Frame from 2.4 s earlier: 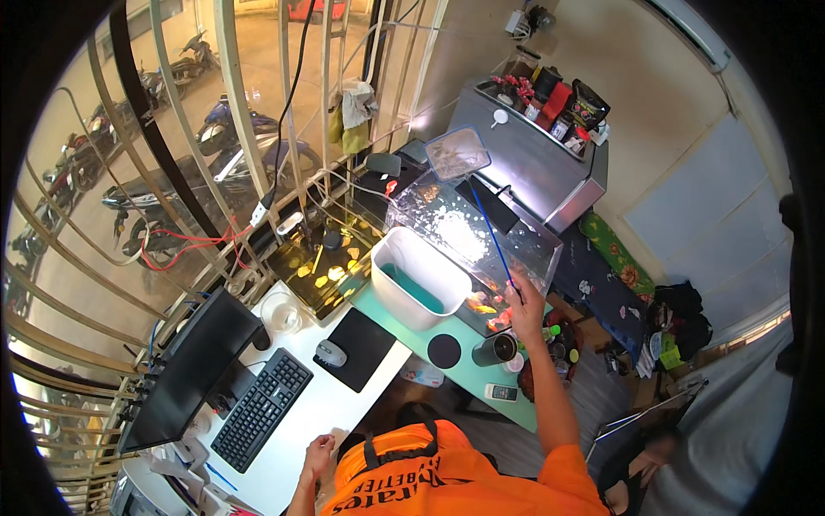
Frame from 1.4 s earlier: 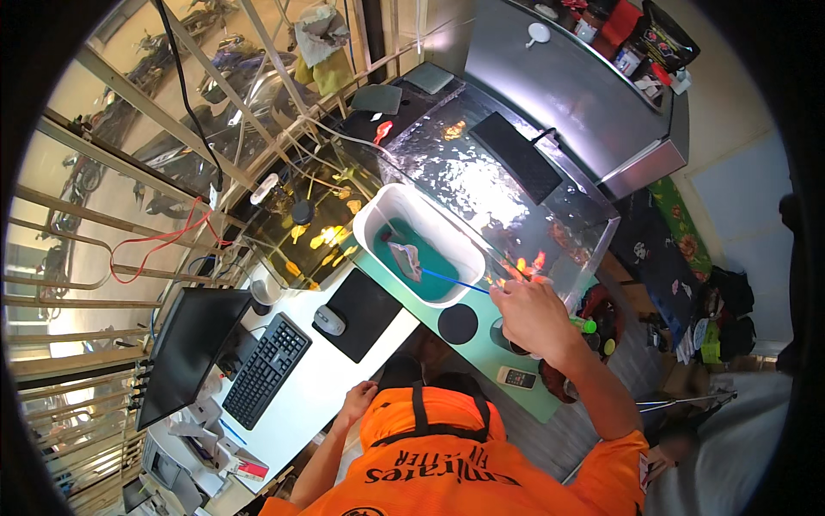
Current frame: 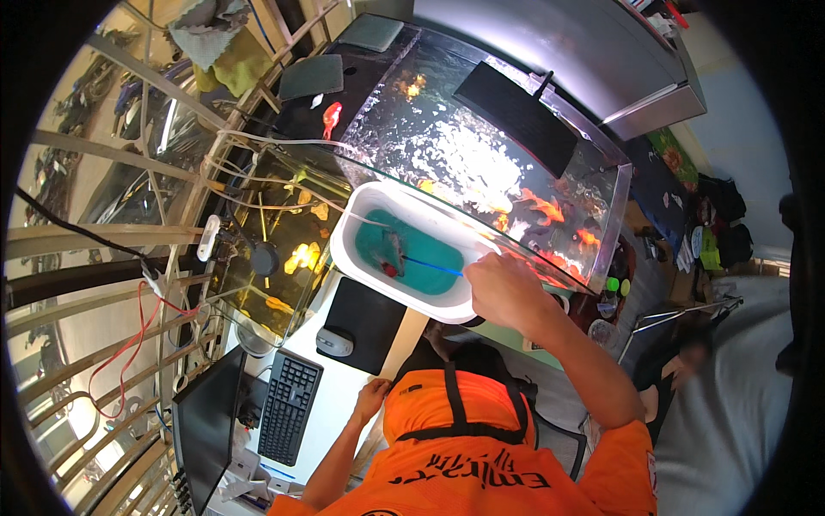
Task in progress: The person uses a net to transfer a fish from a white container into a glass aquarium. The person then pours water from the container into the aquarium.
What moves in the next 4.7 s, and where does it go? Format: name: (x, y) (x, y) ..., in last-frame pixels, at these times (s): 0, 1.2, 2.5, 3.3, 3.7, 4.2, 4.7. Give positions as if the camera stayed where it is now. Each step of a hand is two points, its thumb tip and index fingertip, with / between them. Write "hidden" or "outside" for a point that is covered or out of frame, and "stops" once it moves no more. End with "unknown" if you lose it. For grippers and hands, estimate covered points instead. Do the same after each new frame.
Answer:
blue-handled fish net: (397, 254) (409, 272) (438, 263) (451, 261) (452, 260) (448, 270) (454, 272)
white goldfish with red cap: (385, 266) (408, 277) (435, 266) (447, 269) (441, 266) (435, 273) (443, 269)
right hand: (484, 291)/(483, 285) (528, 273)/(523, 274) (596, 262)/(585, 251) (635, 233)/(620, 229) (626, 240)/(612, 236) (607, 248)/(592, 245) (619, 243)/(604, 243)

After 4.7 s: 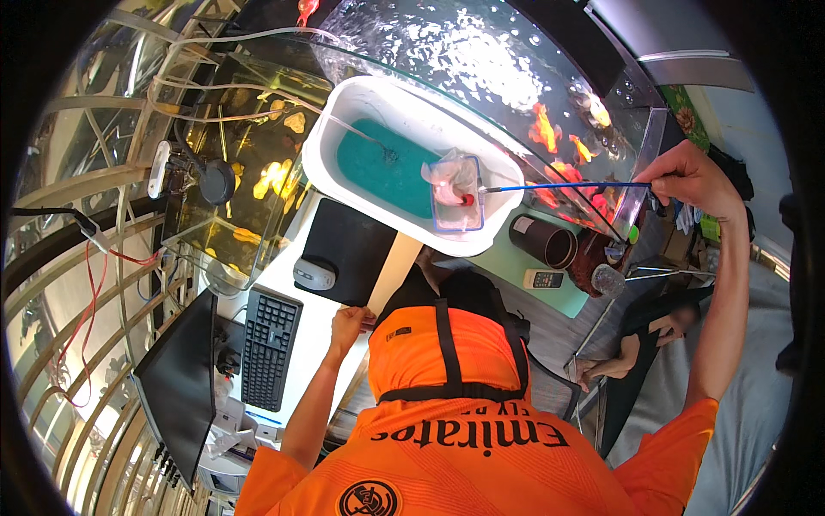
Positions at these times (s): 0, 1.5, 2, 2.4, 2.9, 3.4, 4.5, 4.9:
blue-handled fish net: (459, 193) (464, 194) (469, 192) (479, 184) (488, 187) (487, 189) (473, 200) (468, 187)
white goldfish with red cap: (450, 188) (448, 190) (453, 191) (459, 187) (466, 192) (467, 192) (454, 197) (452, 185)
right hand: (657, 190)/(639, 185) (676, 190)/(665, 187) (685, 190)/(671, 188) (695, 191)/(680, 188) (700, 195)/(685, 191) (704, 200)/(687, 194) (698, 205)/(683, 198) (689, 200)/(675, 192)

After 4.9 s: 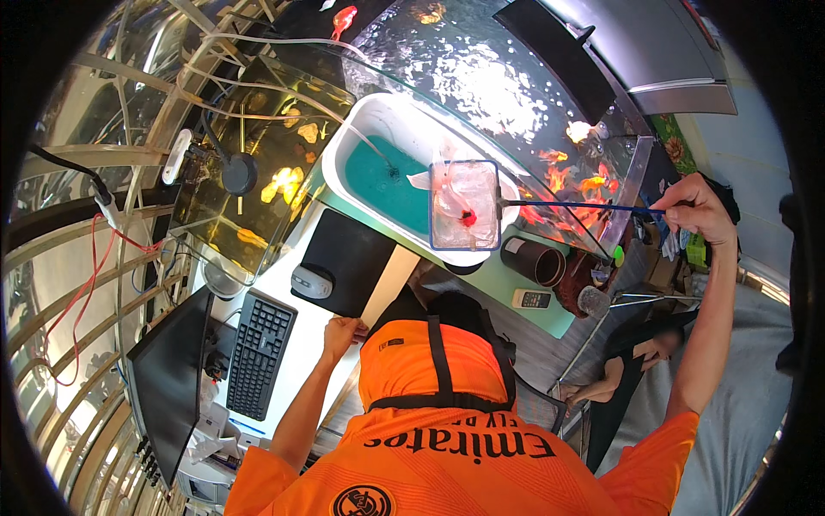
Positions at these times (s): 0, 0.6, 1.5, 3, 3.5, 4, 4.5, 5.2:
blue-handled fish net: (467, 205) (460, 206) (480, 209) (447, 202) (448, 199) (452, 202) (458, 203) (449, 218)
white goldfish with red cap: (452, 203) (446, 197) (466, 200) (440, 196) (445, 199) (446, 199) (449, 196) (439, 224)
right hand: (670, 216)/(657, 210) (662, 217)/(650, 207) (732, 244)/(719, 225) (556, 205)/(551, 203) (553, 221)/(548, 211) (562, 211)/(569, 216) (609, 227)/(603, 220) (691, 256)/(681, 241)

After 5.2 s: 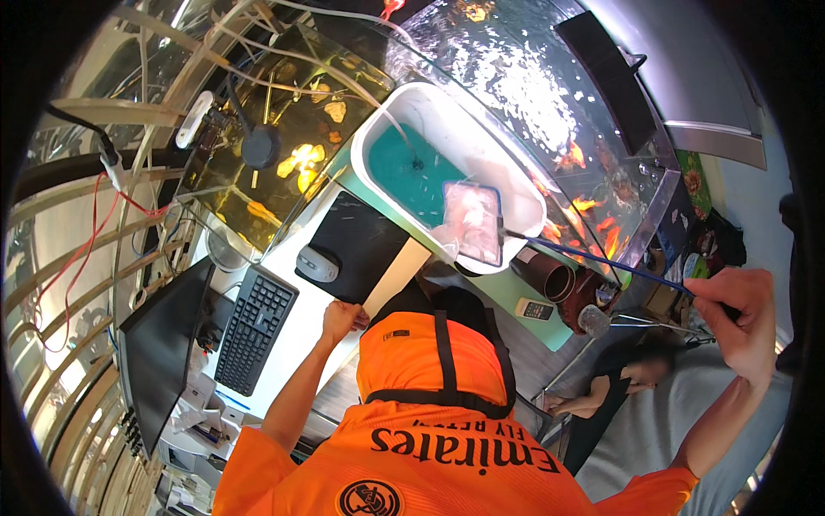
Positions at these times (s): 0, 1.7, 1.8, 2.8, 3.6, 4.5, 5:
blue-handled fish net: (474, 223) (484, 222) (484, 222) (503, 199) (502, 197) (507, 200) (509, 204)
white goldfish with red cap: (464, 227) (470, 215) (471, 214) (482, 187) (481, 185) (486, 187) (488, 190)
right hand: (704, 303)/(698, 287) (679, 309)/(673, 294) (678, 309)/(673, 294) (735, 325)/(735, 305) (753, 335)/(753, 314) (758, 340)/(759, 320) (754, 344)/(754, 321)

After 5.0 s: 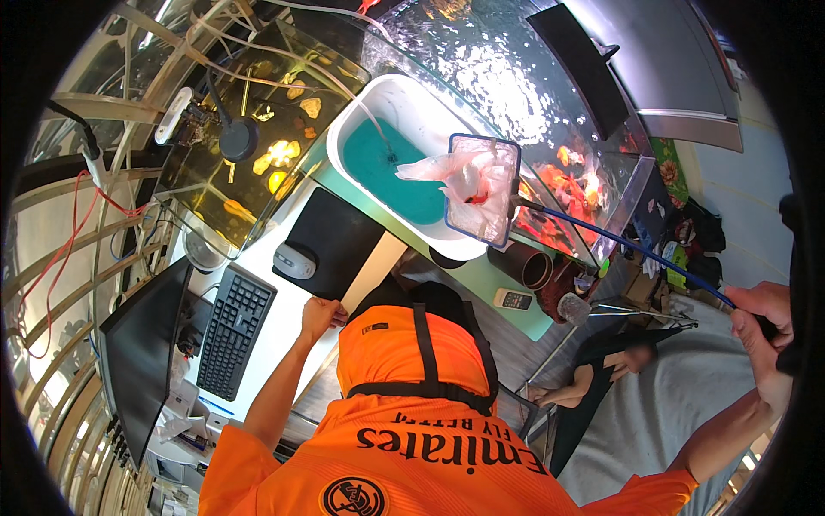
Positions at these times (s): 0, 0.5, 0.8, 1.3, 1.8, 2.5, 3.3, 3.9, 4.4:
blue-handled fish net: (483, 190) (480, 190) (484, 189) (481, 188) (468, 201) (455, 191) (442, 197) (447, 197) (458, 200)
white goldfish with red cap: (462, 177) (459, 178) (463, 179) (461, 178) (449, 192) (437, 178) (422, 182) (426, 180) (435, 185)
right hand: (739, 313)/(737, 291) (739, 314)/(739, 291) (739, 315)/(739, 293) (728, 310)/(729, 290) (689, 305)/(686, 292) (618, 322)/(615, 313) (601, 319)/(599, 314) (617, 327)/(615, 321) (618, 330)/(615, 325)

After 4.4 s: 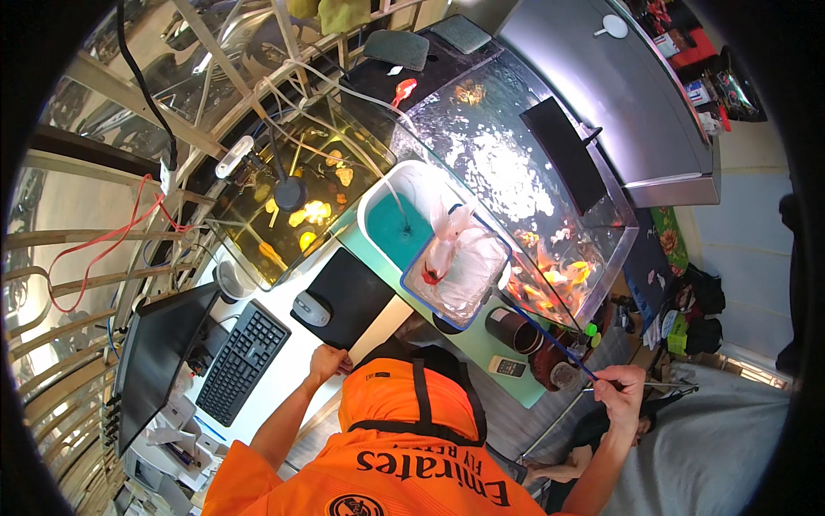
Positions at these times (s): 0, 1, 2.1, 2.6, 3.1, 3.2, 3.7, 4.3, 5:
blue-handled fish net: (459, 270) (483, 264) (490, 277) (496, 273) (516, 267) (546, 278) (593, 282) (571, 254) (554, 254)
white goldfish with red cap: (441, 255) (469, 260) (478, 271) (483, 267) (503, 260) (533, 272) (587, 278) (568, 255) (552, 255)
right hand: (596, 382)/(594, 378) (582, 372)/(577, 369) (597, 380)/(594, 373) (607, 378)/(606, 371) (599, 394)/(598, 390) (606, 407)/(606, 403) (620, 427)/(623, 422) (610, 395)/(612, 389) (601, 383)/(601, 379)

